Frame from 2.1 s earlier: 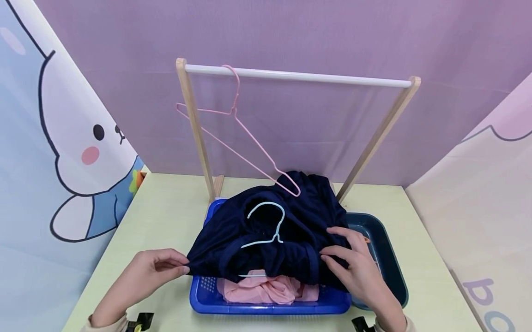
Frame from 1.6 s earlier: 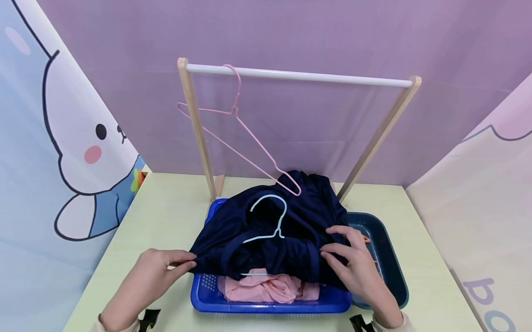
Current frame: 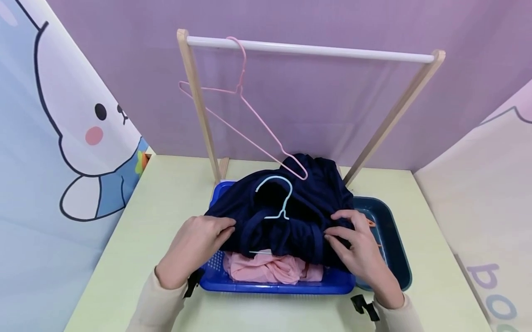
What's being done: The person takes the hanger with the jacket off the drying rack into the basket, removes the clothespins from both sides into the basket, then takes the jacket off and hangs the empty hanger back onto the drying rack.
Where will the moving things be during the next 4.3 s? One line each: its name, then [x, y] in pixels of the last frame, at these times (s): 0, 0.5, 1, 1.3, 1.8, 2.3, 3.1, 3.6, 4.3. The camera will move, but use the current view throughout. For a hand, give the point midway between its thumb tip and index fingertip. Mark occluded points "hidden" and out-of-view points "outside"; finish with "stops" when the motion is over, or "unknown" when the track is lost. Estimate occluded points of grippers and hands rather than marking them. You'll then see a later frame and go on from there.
light blue wire hanger: hidden [282, 215] [283, 215] [283, 215] [271, 212] [255, 207] [250, 206] [249, 205] [243, 203]

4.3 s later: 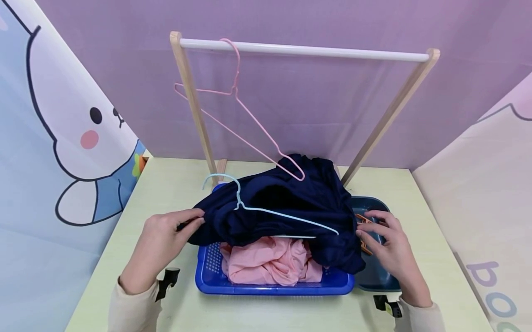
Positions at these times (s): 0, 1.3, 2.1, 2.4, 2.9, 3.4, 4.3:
navy blue jacket: [283, 206] [278, 202] [272, 205] [272, 208] [277, 210] stops
light blue wire hanger: [240, 205] [252, 202] [265, 207] [271, 206] [301, 204] [330, 205] [377, 191]
left hand: [201, 218] [213, 218] [222, 223] [224, 224] [208, 226] [186, 239] [195, 261]
right hand: [359, 234] [300, 210] [278, 208] [286, 207] [316, 207] [345, 209] [394, 200]

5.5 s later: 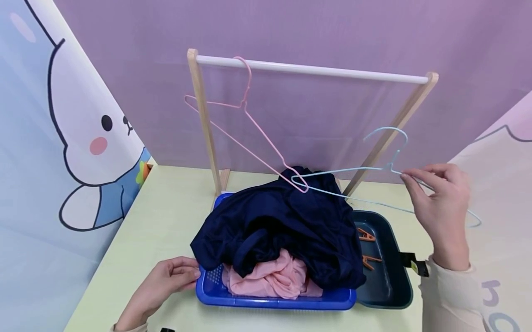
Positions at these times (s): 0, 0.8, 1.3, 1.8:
light blue wire hanger: [391, 168] [365, 124] [356, 109] [343, 108]
right hand: [404, 175] [374, 134] [365, 118] [354, 116]

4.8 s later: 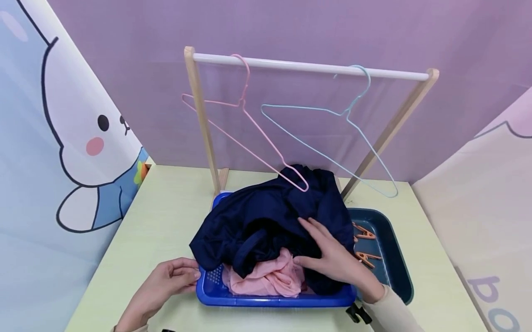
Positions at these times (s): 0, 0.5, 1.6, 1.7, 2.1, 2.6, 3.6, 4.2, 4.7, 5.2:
right hand: [296, 238] [272, 251] [250, 229] [234, 233] [199, 257] [239, 255] [261, 249] [309, 197] [326, 193] [319, 192]

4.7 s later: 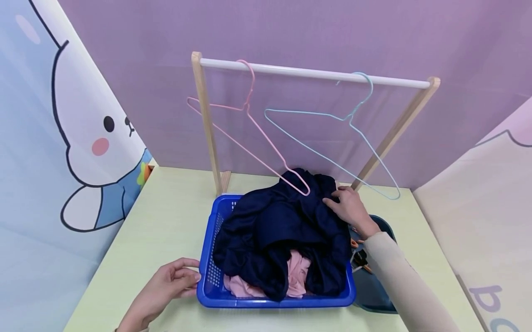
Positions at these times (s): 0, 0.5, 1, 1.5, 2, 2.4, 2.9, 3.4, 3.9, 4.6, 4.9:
right hand: [327, 197] [321, 196] [303, 221] [263, 253] [250, 263] [273, 239] [311, 200] [297, 181] [294, 183] [295, 178] [303, 184]

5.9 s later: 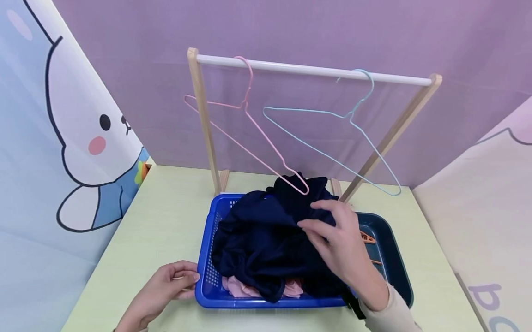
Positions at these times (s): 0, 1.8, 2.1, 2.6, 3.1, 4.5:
right hand: [300, 227] [304, 214] [317, 196] [316, 194] [316, 195] [254, 276]

